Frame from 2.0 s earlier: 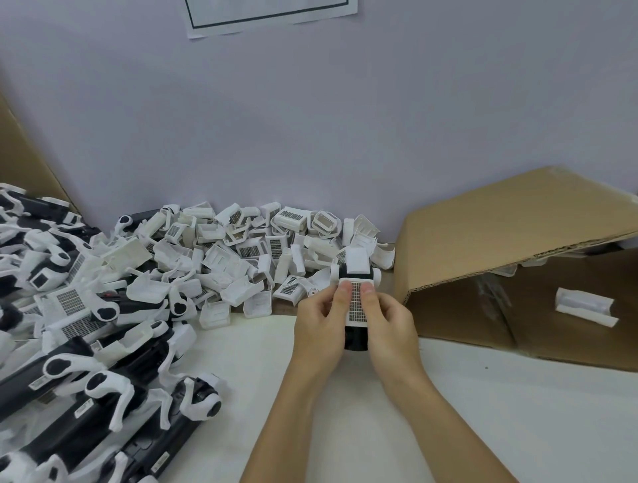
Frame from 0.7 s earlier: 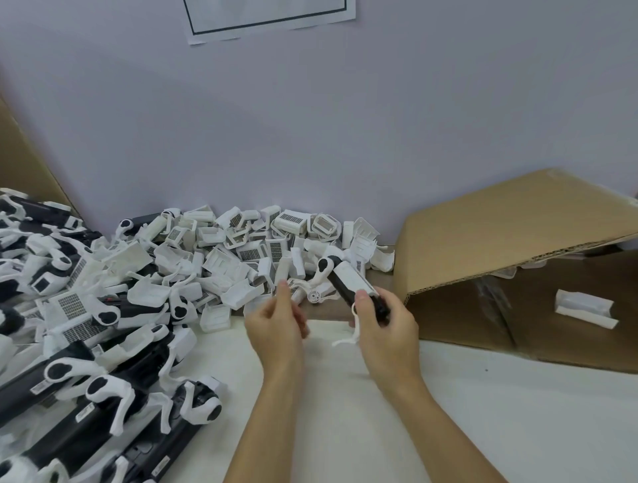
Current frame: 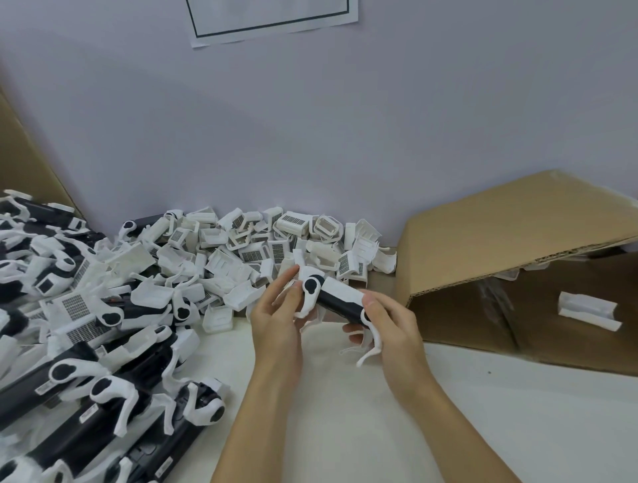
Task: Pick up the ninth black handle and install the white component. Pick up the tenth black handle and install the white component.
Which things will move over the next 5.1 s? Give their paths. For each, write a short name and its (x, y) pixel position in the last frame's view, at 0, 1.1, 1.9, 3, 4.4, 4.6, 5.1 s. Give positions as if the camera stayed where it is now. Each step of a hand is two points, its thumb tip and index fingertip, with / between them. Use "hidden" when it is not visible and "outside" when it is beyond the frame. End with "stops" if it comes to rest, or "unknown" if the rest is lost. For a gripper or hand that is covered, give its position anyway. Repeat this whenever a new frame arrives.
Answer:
black handle with white legs: (337, 297) (335, 315) (344, 278) (336, 304) hidden hidden hidden
black handle with white legs: (91, 332) (91, 332) (91, 332) (91, 332) (91, 332) (113, 320) (172, 290)
left hand: (298, 285)/(301, 269) (300, 281)/(308, 265) (259, 275)/(301, 269) (259, 292)/(258, 270) (302, 291)/(299, 289) (240, 277)/(240, 270) (183, 324)/(175, 293)
right hand: (365, 300)/(348, 294) (356, 324)/(330, 325) (347, 300)/(351, 282) (353, 289)/(339, 305) (366, 334)/(341, 328) stops

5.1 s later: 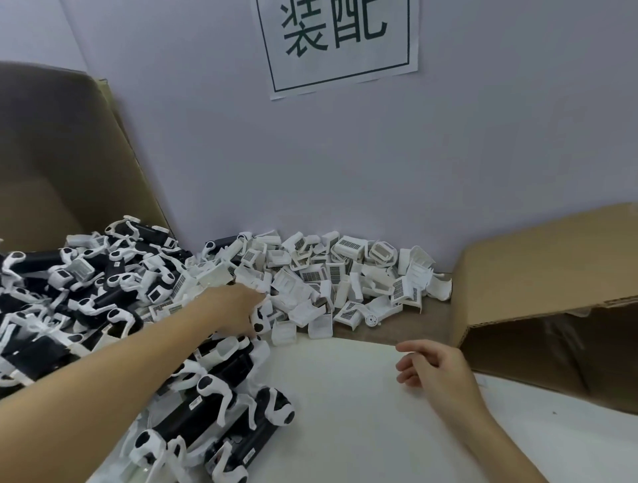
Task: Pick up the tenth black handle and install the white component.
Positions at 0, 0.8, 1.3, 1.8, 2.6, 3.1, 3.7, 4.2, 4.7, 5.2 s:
black handle with white legs: (254, 307) (343, 267) (378, 320) (375, 315) (384, 317) (383, 315) (426, 335) (359, 301) (356, 321) (383, 316)
left hand: (257, 335)/(251, 307) (333, 232)/(325, 252) (358, 313)/(368, 319) (379, 314)/(390, 313) (397, 316)/(397, 312) (398, 327)/(396, 310) (399, 346)/(415, 320) (357, 305)/(348, 296) (351, 306)/(365, 308) (371, 308)/(393, 312)
right hand: (419, 360)/(396, 351) (417, 353)/(396, 347) (381, 346)/(383, 329) (377, 352)/(397, 309) (378, 355)/(397, 331) (385, 349)/(407, 302) (398, 334)/(422, 312) (398, 335)/(426, 299) (405, 343)/(396, 321) (392, 338)/(393, 324)

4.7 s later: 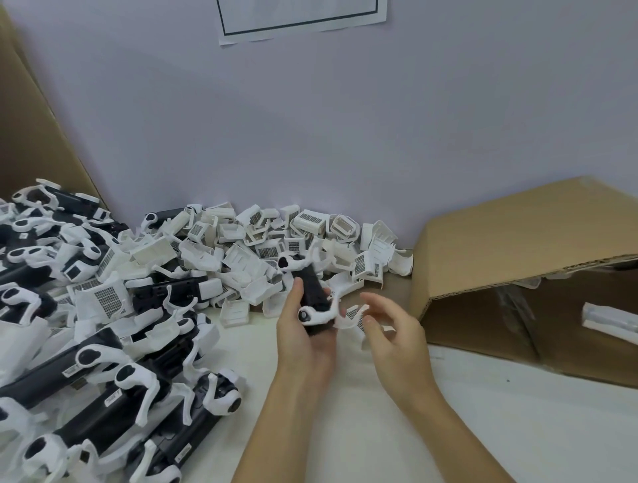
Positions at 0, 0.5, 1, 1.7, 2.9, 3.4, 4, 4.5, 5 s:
black handle with white legs: (313, 295) (342, 288) (348, 290) (349, 289) (348, 283) (324, 289) (329, 289) (366, 278) (357, 288)
left hand: (308, 280)/(323, 281) (330, 282)/(354, 285) (335, 286)/(351, 279) (338, 285)/(353, 276) (338, 285)/(345, 290) (321, 277)/(341, 286) (332, 278)/(343, 284) (312, 253)/(327, 297) (315, 255)/(329, 245)
right hand: (365, 318)/(357, 295) (352, 313)/(353, 298) (355, 324)/(353, 295) (354, 320)/(354, 295) (365, 317)/(368, 283) (358, 331)/(341, 301) (344, 331)/(347, 296) (382, 291)/(373, 277) (380, 298)/(366, 282)

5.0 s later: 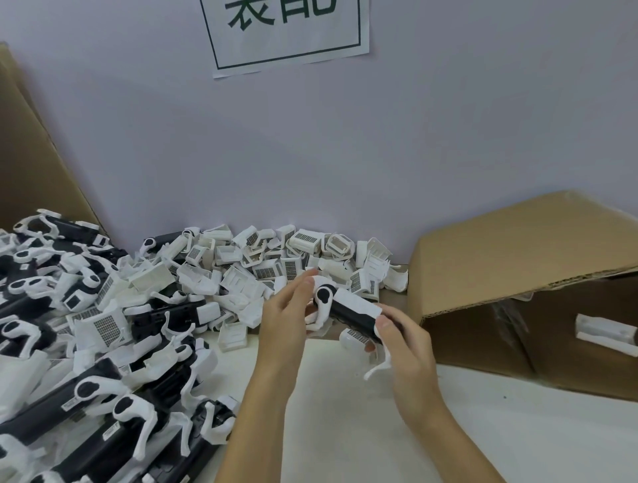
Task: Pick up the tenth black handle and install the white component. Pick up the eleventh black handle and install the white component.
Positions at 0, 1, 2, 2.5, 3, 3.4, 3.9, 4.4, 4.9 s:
black handle with white legs: (351, 310) (429, 196) hidden hidden hidden hidden hidden hidden hidden
black handle with white legs: hidden hidden hidden (171, 381) (172, 381) (189, 360) (235, 315) (300, 300) (339, 310)
left hand: (309, 278)/(322, 268) (245, 298)/(257, 280) (309, 340)/(321, 336) (312, 328)/(316, 327) (208, 375)/(204, 330) (213, 312)/(200, 311) (221, 265)/(212, 272) (280, 254)/(276, 263) (318, 300)/(296, 291)
right hand: (373, 320)/(359, 303) (460, 204)/(429, 199) (360, 344)/(337, 341) (360, 345)/(339, 340) (362, 346)/(340, 342) (361, 343)/(342, 340) (361, 342)/(342, 339) (346, 333)/(343, 310) (332, 334)/(349, 332)

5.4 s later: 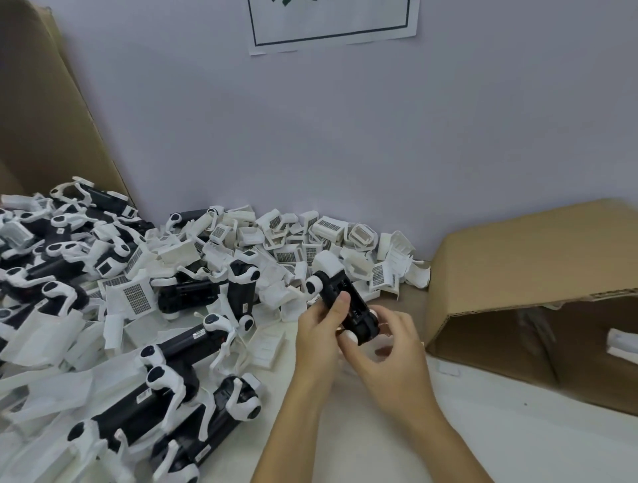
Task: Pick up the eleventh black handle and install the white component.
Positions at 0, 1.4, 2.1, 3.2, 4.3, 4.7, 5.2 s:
black handle with white legs: (345, 302) (390, 325) (312, 302) (350, 301) (357, 303) stops
left hand: (348, 292)/(356, 298) (367, 338)/(391, 306) (289, 284)/(318, 289) (338, 297)/(356, 298) (346, 296)/(361, 296) (346, 295)/(362, 293) (348, 298)/(362, 299)
right hand: (340, 338)/(358, 309) (362, 321)/(389, 295) (378, 315)/(390, 285) (357, 325)/(351, 313) (358, 335)/(357, 324) stops

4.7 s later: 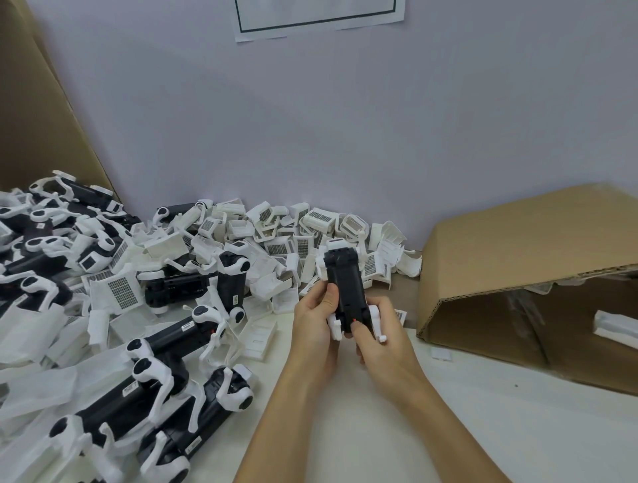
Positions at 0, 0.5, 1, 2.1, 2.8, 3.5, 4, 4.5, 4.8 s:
black handle with white legs: (348, 289) (351, 289) (348, 288) (344, 286) (351, 288) (312, 295) (300, 293) stops
white grille cover: (399, 319) (399, 319) (399, 319) hidden hidden (371, 314) (366, 322) (362, 333) (371, 339)
left hand: (337, 284)/(354, 281) (340, 286)/(354, 287) (337, 285)/(352, 284) (335, 274)/(354, 285) (338, 276)/(355, 285) (299, 282)/(322, 281) (282, 278)/(311, 283) (279, 279)/(303, 280) (279, 279)/(302, 279)
right hand: (350, 321)/(350, 312) (353, 323)/(350, 308) (355, 331)/(348, 309) (356, 324)/(358, 286) (338, 326)/(359, 286) (367, 325)/(373, 291) (350, 325)/(350, 309) (358, 344)/(336, 319) (354, 324)/(365, 297)

